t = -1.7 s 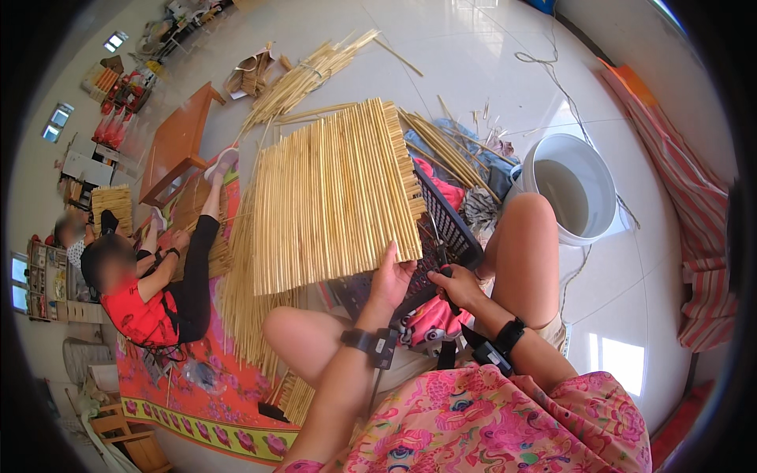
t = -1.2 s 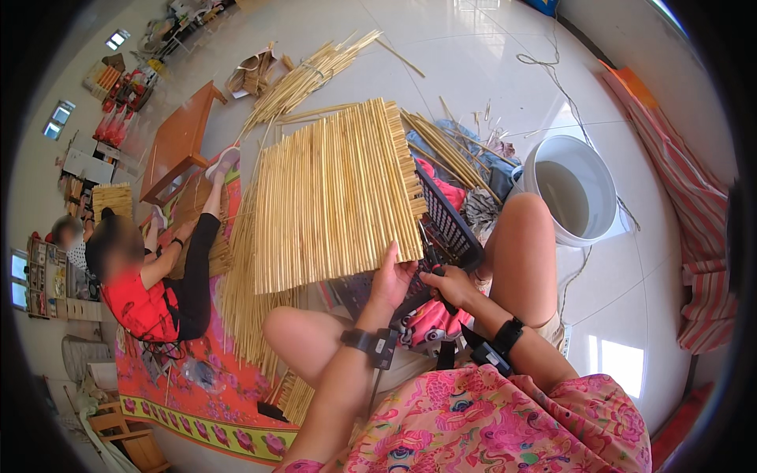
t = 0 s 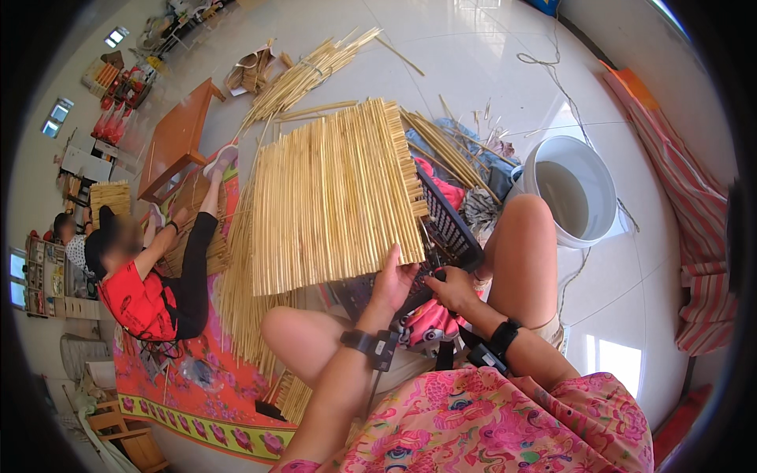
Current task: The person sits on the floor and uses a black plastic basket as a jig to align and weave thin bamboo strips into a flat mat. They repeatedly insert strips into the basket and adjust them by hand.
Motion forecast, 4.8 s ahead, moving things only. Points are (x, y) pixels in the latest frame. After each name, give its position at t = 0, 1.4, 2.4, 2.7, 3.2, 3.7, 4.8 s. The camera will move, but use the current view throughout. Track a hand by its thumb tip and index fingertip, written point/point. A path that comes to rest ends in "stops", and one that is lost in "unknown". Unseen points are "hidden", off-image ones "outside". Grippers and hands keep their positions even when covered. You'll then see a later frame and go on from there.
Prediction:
left hand: (394, 245)/(405, 243) (368, 252)/(387, 243) (379, 263)/(386, 253) stops

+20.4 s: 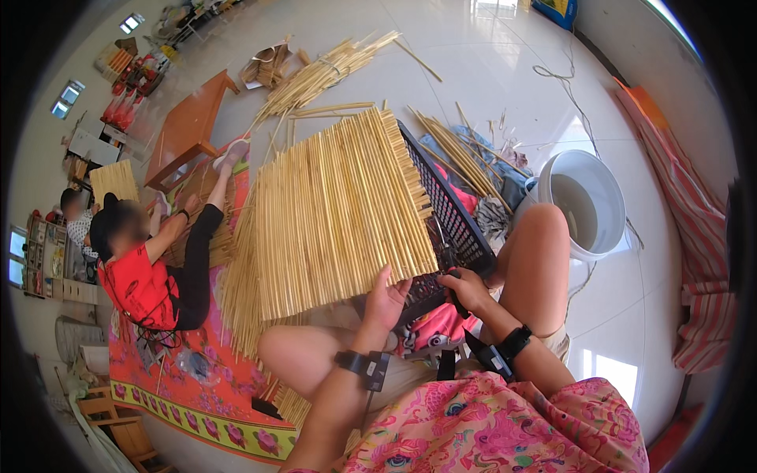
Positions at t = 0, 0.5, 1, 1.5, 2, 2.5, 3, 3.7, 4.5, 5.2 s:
right hand: (440, 275)/(444, 285) (437, 274)/(442, 285) (439, 274)/(445, 283) (434, 280)/(441, 289) (431, 274)/(435, 285) (433, 278)/(437, 284) (436, 277)/(440, 284) (435, 264)/(438, 282) stops

